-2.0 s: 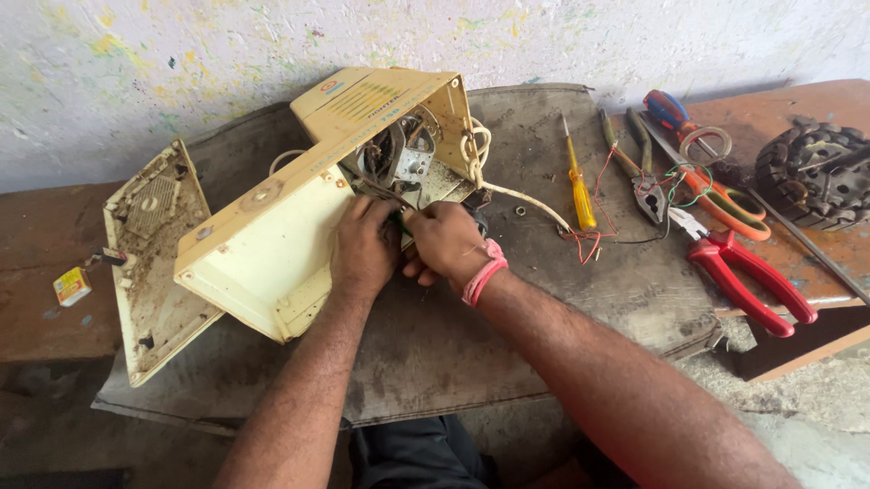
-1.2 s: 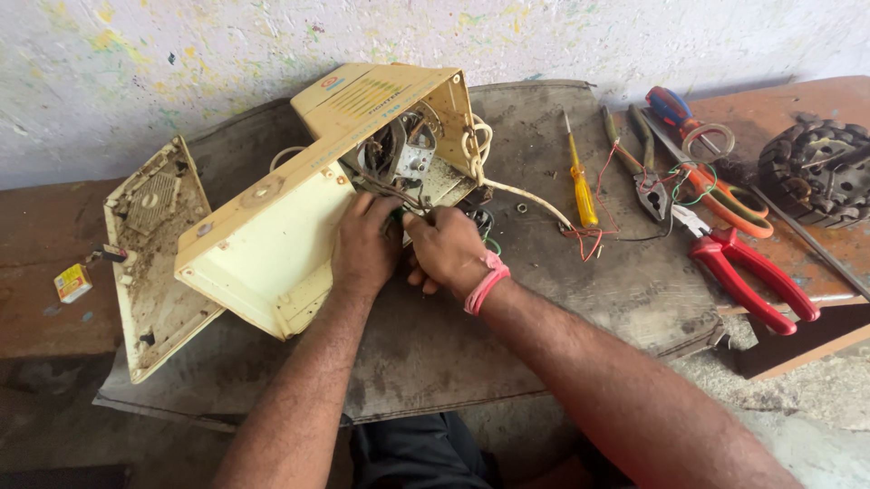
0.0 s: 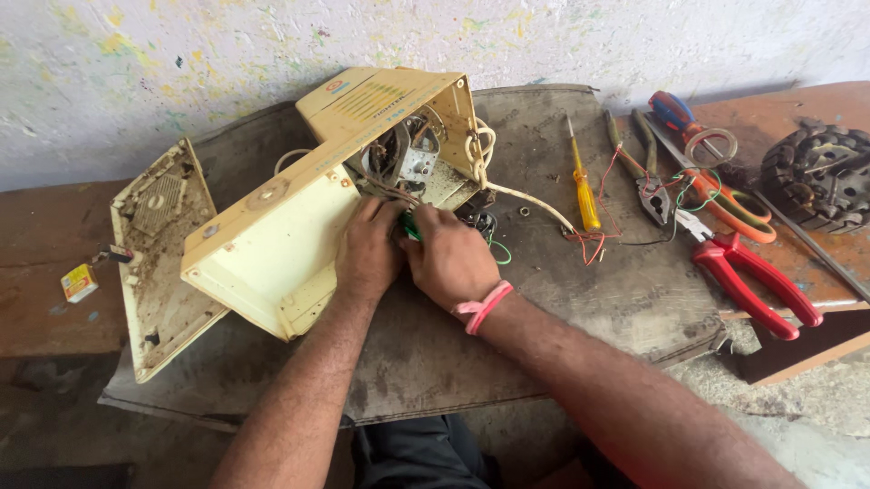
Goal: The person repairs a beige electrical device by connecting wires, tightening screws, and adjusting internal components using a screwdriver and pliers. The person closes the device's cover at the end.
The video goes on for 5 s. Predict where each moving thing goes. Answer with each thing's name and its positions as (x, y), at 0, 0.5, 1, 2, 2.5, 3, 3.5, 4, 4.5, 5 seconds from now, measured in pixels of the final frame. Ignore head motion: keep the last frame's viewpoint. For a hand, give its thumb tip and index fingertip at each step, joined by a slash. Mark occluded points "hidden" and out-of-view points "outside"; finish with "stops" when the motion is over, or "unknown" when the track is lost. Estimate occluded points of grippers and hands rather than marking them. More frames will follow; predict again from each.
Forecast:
right hand: (412, 241)/(422, 219) (417, 248)/(420, 226) (418, 252)/(428, 232) (416, 243)/(433, 232) (418, 235)/(435, 231) (418, 231)/(432, 234) (417, 233)/(435, 238) (420, 234)/(436, 239) (418, 235)/(433, 236) (420, 243)/(428, 219)

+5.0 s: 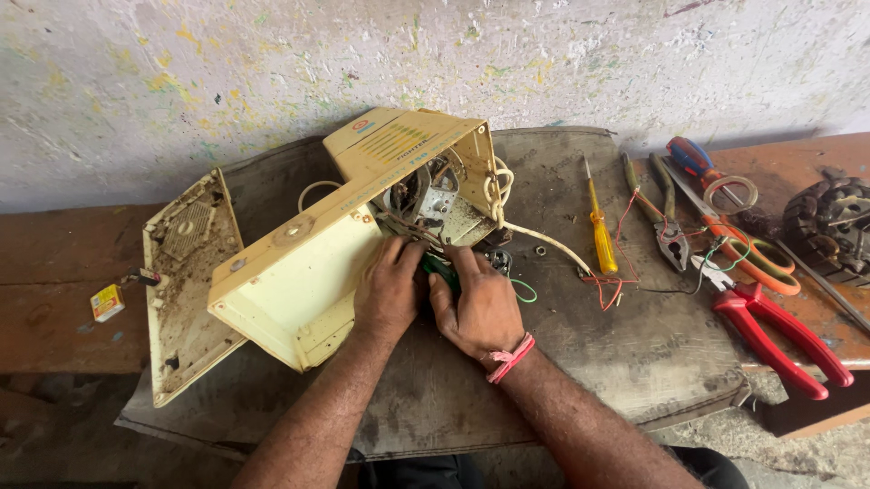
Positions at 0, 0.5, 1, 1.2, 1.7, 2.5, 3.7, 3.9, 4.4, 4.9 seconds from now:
green-handled screwdriver: (434, 264) (431, 264) (429, 263) (425, 263) hidden hidden (491, 253) (515, 204) (476, 179) (453, 149)
left hand: (418, 271)/(419, 241) (414, 269)/(420, 241) (417, 272)/(422, 240) (412, 266)/(420, 239) (410, 267)/(416, 236) (414, 270)/(418, 237) (400, 179)/(406, 137) (404, 174)/(407, 132) (392, 189)/(402, 139) (396, 183)/(404, 133)
right hand: (437, 281)/(445, 257) (431, 281)/(440, 261) (433, 281)/(445, 265) (437, 291)/(425, 269) (433, 291)/(424, 260) (440, 288)/(426, 265) (499, 262)/(519, 251) (520, 216)/(540, 210) (493, 201)/(496, 185) (464, 162)/(471, 146)

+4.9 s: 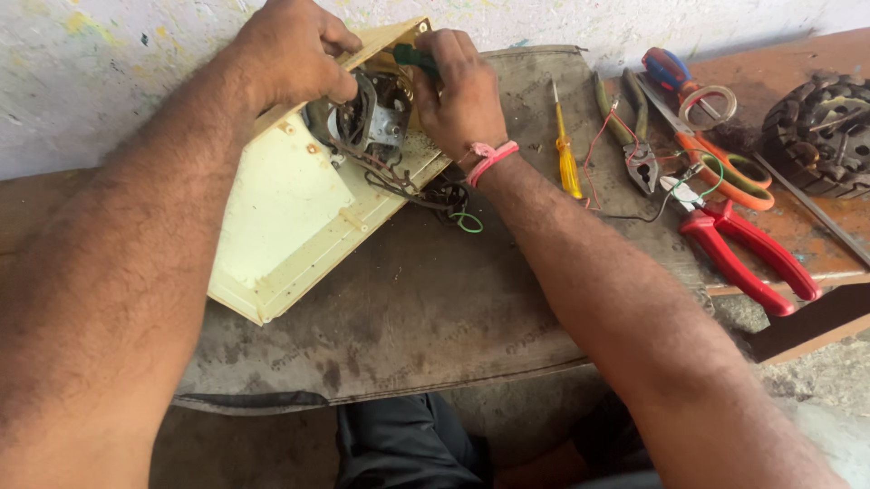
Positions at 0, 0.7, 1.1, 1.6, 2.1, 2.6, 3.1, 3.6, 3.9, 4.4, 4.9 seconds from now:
right hand: (421, 73)/(425, 50) (415, 86)/(414, 62) (416, 82)/(416, 63) (417, 83)/(414, 66) (409, 72)/(425, 59) (417, 84)/(404, 76) (428, 88)/(416, 73) (415, 81)/(420, 61) (407, 79)/(408, 62) (417, 59)/(434, 74) (406, 57)/(424, 75)

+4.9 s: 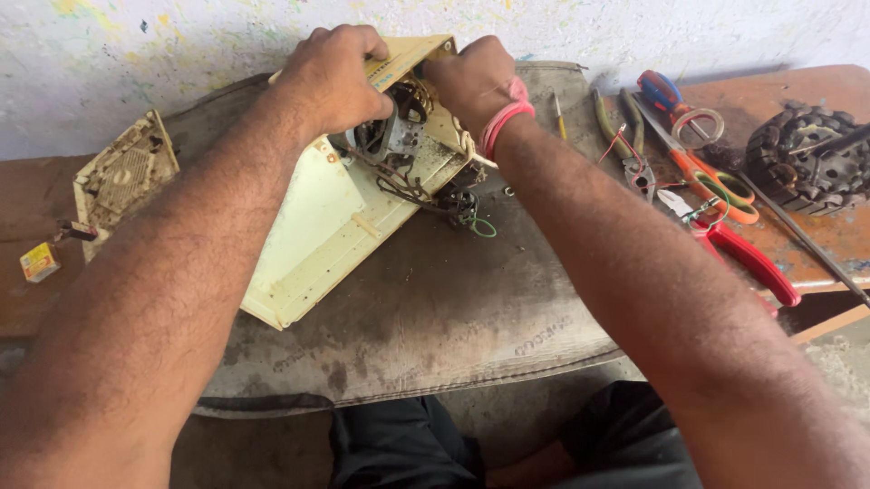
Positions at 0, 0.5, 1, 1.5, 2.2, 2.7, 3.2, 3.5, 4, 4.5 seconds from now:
green-handled screwdriver: (420, 69) (421, 73) (423, 76) (424, 80) hidden hidden hidden hidden (415, 88) hidden
left hand: (379, 112)/(378, 56) (386, 117)/(400, 44) stops
right hand: (426, 64)/(441, 82) (420, 71)/(450, 74) (438, 95)/(454, 83) (425, 63)/(426, 81) (417, 73)/(417, 70) (440, 118)/(428, 79) (423, 82)/(425, 79) (440, 111)/(431, 78) (416, 81)/(415, 81) (420, 83)/(419, 89)

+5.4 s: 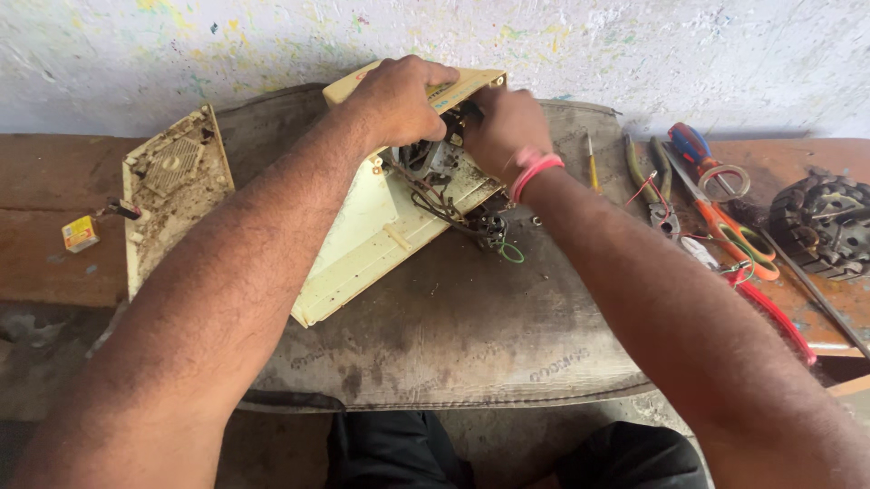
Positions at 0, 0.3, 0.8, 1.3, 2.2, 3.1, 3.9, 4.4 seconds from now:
right hand: (472, 122)/(477, 117) (473, 124)/(474, 98) (476, 130)/(479, 112) (466, 118)/(472, 126) (479, 131)/(480, 109) (493, 96)/(513, 99) (490, 120)/(499, 120) (492, 125)/(497, 111)

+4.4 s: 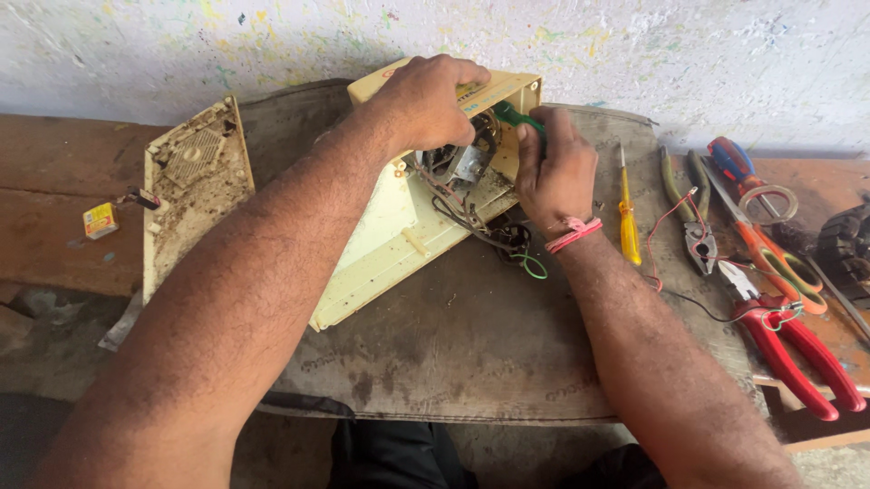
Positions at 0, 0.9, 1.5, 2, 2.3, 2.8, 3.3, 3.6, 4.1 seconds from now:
right hand: (528, 128)/(534, 113) (532, 136)/(530, 123) (517, 136)/(532, 109) (522, 129)/(545, 105) (525, 140)/(517, 122) (519, 140)/(530, 113) (518, 133)/(537, 105) (528, 148)/(517, 128) (517, 151)/(513, 128)

